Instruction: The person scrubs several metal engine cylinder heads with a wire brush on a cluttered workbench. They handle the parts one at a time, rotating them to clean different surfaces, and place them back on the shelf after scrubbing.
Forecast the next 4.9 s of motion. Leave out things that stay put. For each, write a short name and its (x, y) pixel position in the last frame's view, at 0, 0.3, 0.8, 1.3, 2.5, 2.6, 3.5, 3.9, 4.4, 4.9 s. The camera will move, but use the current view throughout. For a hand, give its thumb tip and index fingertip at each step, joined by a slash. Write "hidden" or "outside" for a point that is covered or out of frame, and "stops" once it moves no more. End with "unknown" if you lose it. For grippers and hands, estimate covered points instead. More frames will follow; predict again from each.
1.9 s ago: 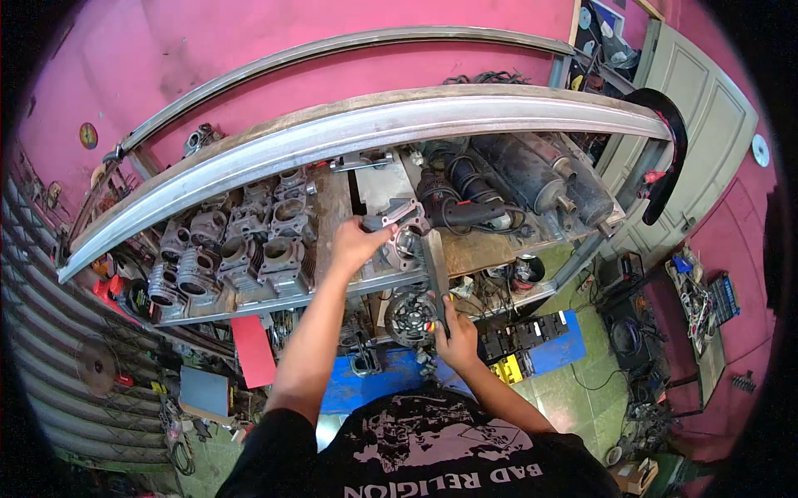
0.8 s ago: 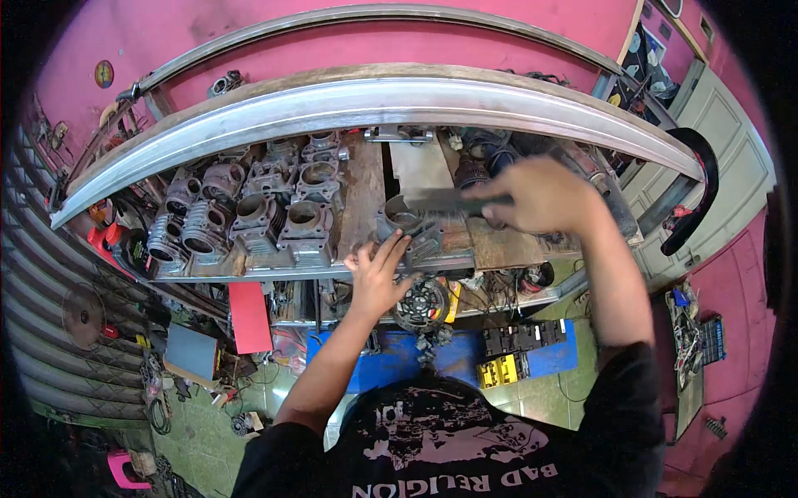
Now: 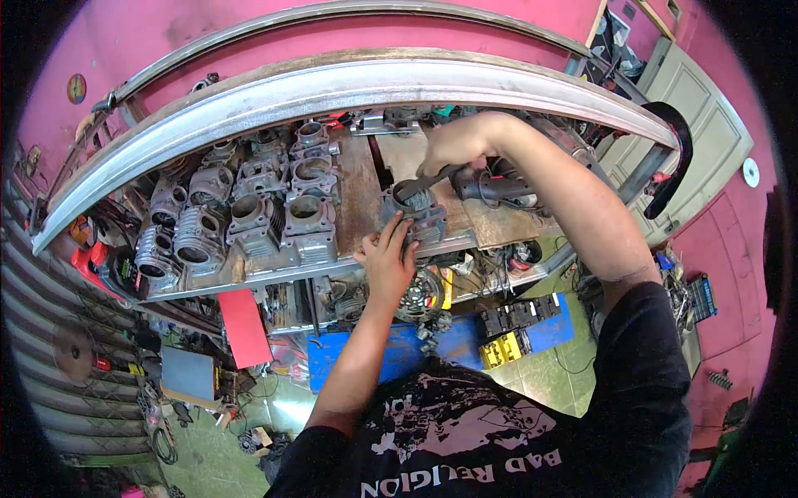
wire brush: (434, 178) (453, 192) (440, 200) (453, 216) hidden hidden (441, 202) stops
silver engine cylinder block: (414, 210) (415, 212) (412, 209) (408, 211) (396, 208) (388, 206) (376, 187) (370, 168) (366, 159) (362, 156)
left hand: (414, 245)/(408, 221) (413, 244)/(408, 221) (410, 242)/(405, 218) (407, 243)/(401, 219) (387, 234)/(380, 221) (379, 231)/(371, 217) (366, 212)/(366, 184) (366, 186)/(361, 179) (344, 158)/(338, 155) (341, 167)/(338, 145)
right hand: (429, 178)/(442, 183) (467, 179)/(453, 193) (467, 232)/(442, 208) (473, 237)/(461, 215) (409, 240)/(411, 215) (400, 239)/(403, 216) (397, 206)/(402, 191) (391, 183)/(391, 170) (385, 158)/(384, 148) (380, 165)/(382, 142)

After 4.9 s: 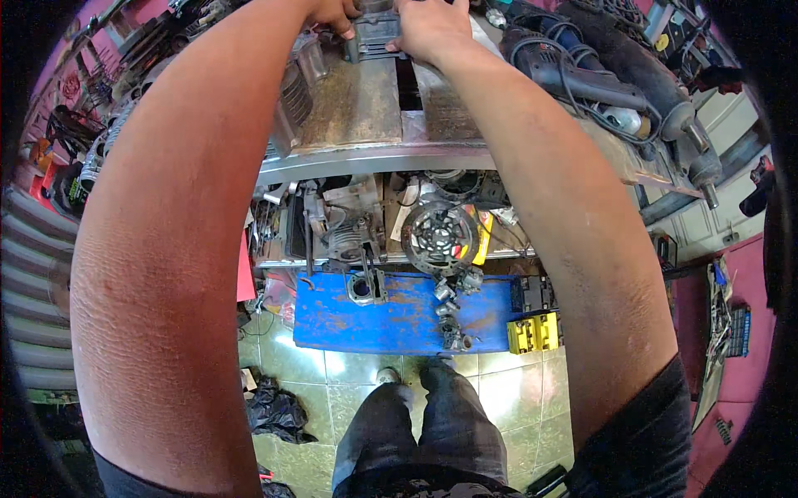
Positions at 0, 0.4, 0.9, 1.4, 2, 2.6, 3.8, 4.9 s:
silver engine cylinder block: (375, 27) (369, 29) (364, 25) (365, 13) hidden hidden hidden hidden
dark finned engine cylinder block: (365, 288) (365, 288) (365, 288) (365, 288) (365, 288) (365, 288) (379, 298) (393, 418)
left hand: (342, 39)/(343, 17) (339, 25)/(341, 6) (338, 21)/(344, 5) (332, 11)/(328, 6) (475, 199)/(465, 196) (374, 333)/(363, 317) (384, 328)/(368, 281) (401, 433)/(380, 395)
right hand: (401, 38)/(406, 9) (401, 28)/(402, 9) (395, 15)/outside (397, 1)/outside (464, 326)/(466, 317) (401, 320)/(390, 297) (395, 320)/(384, 271) (405, 430)/(405, 394)

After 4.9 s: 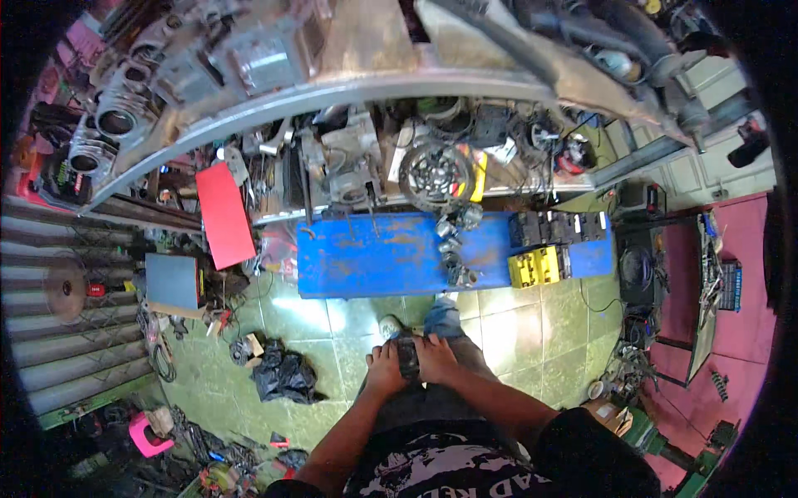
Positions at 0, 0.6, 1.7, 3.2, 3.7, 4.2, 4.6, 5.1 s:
wire brush: (499, 37) (499, 37) (477, 34) outside outside (457, 7) (490, 17) outside
dark finned engine cylinder block: (408, 360) (410, 217) (411, 7) (413, 8) (408, 4) (408, 5) (414, 7) (416, 7)
left hand: (415, 377)/(391, 339) (384, 231)/(380, 177) (416, 66)/(378, 5) (422, 18)/(402, 0) (422, 17)/outside (418, 14)/(392, 0) stops
right hand: (419, 373)/(415, 337) (409, 226)/(429, 163) (496, 78)/(509, 35) outside (448, 2)/outside (460, 58)/(465, 13) (514, 56)/(526, 50) (513, 4)/(521, 16)

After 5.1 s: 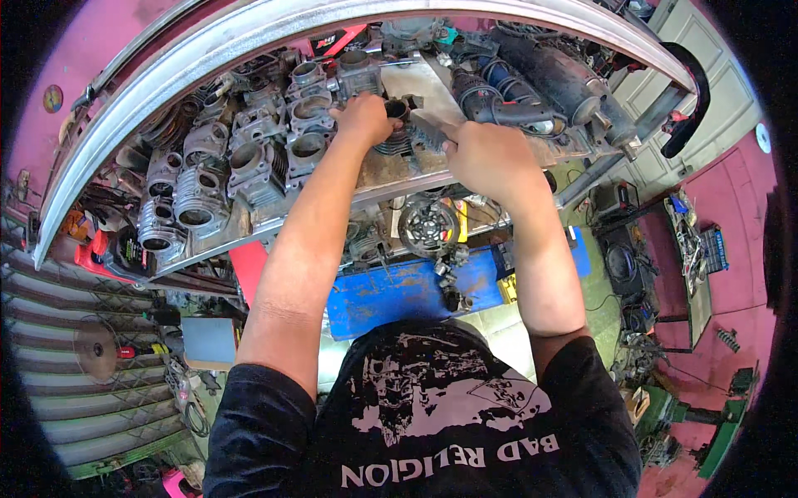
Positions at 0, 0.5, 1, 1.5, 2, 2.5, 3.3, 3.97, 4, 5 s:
wire brush: (446, 134) (425, 122) (416, 107) (426, 127) (428, 141) (494, 158) (435, 130) (447, 151) (444, 146) (485, 178)
dark finned engine cylinder block: (397, 124) (393, 126) (392, 127) (391, 126) (389, 128) (404, 141) (403, 137) (400, 134) stops
left hand: (399, 129)/(380, 113) (395, 129)/(380, 113) (398, 129)/(375, 112) (396, 130)/(376, 116) (392, 131)/(377, 111) (377, 130)/(406, 110) (397, 157)/(382, 136) (396, 158)/(380, 137) (396, 158)/(381, 137) (418, 156)/(378, 134)
right hand: (453, 147)/(460, 143) (435, 134)/(437, 132) (412, 149)/(417, 120) (432, 139)/(432, 126) (437, 172)/(436, 144) (509, 199)/(507, 170) (441, 161)/(442, 129) (460, 176)/(459, 144) (455, 169)/(454, 138) (500, 212)/(499, 183)

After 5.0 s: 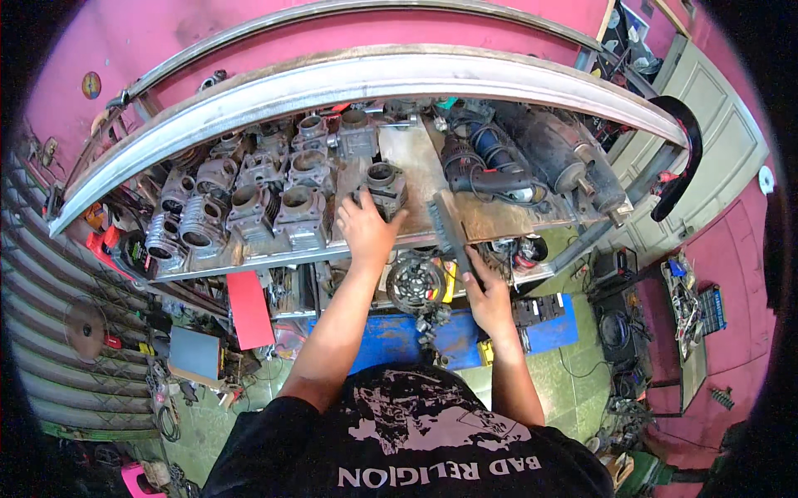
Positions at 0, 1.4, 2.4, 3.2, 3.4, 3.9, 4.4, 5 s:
wire brush: (456, 243) (413, 168) (443, 207) (457, 251) (458, 249) (419, 213) (406, 220) (407, 225)
dark finned engine cylinder block: (383, 189) (399, 201) (401, 199) (399, 201) (393, 208) (376, 191) (372, 203) (374, 206)
left hand: (400, 216)/(366, 191) (398, 227)/(369, 208) (391, 223)/(371, 215) (386, 243)/(383, 211) (385, 253)/(384, 219) (377, 218)/(357, 180) (378, 228)/(362, 187) (380, 230)/(366, 189)
right hand: (467, 276)/(470, 249) (427, 192)/(421, 169) (447, 239)/(456, 205) (457, 289)/(469, 260) (457, 289)/(470, 258) (420, 264)/(429, 228) (424, 274)/(422, 235) (424, 280)/(421, 242)

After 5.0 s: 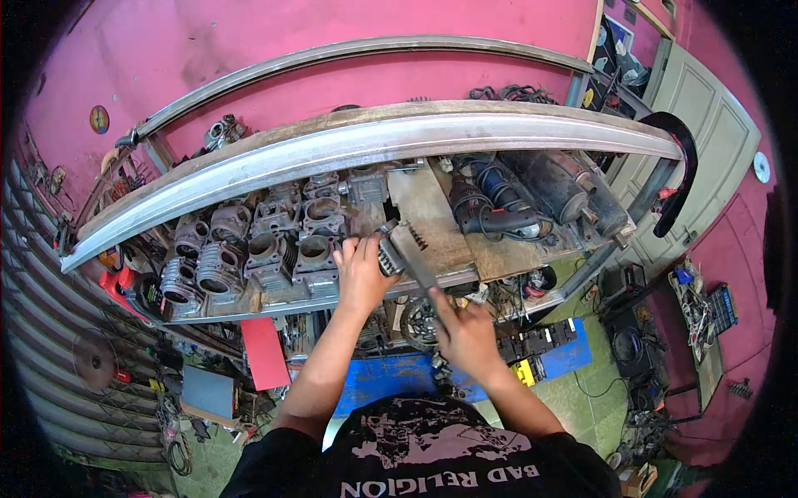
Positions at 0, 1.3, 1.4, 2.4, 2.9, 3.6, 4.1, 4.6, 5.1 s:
wire brush: (421, 270) (432, 267) (432, 273) (440, 259) (426, 267) (426, 254) (453, 258) (468, 272) (454, 274)
dark finned engine cylinder block: (388, 253) (399, 249) (399, 249) (401, 247) (395, 252) (391, 257) (388, 236) (379, 244) (385, 248)
left hand: (395, 275)/(380, 236) (413, 281)/(393, 240) (413, 283)/(395, 241) (404, 280)/(385, 240) (397, 282)/(380, 242) (397, 286)/(380, 246) (408, 258)/(373, 219) (396, 243)/(370, 215) (392, 271)/(377, 229)
right hand: (440, 321)/(437, 286) (442, 299)/(444, 259) (445, 305)/(446, 265) (442, 292)/(444, 253) (442, 298)/(439, 260) (437, 277)/(439, 240) (455, 285)/(461, 254) (473, 302)/(478, 269) (460, 303)/(465, 266)

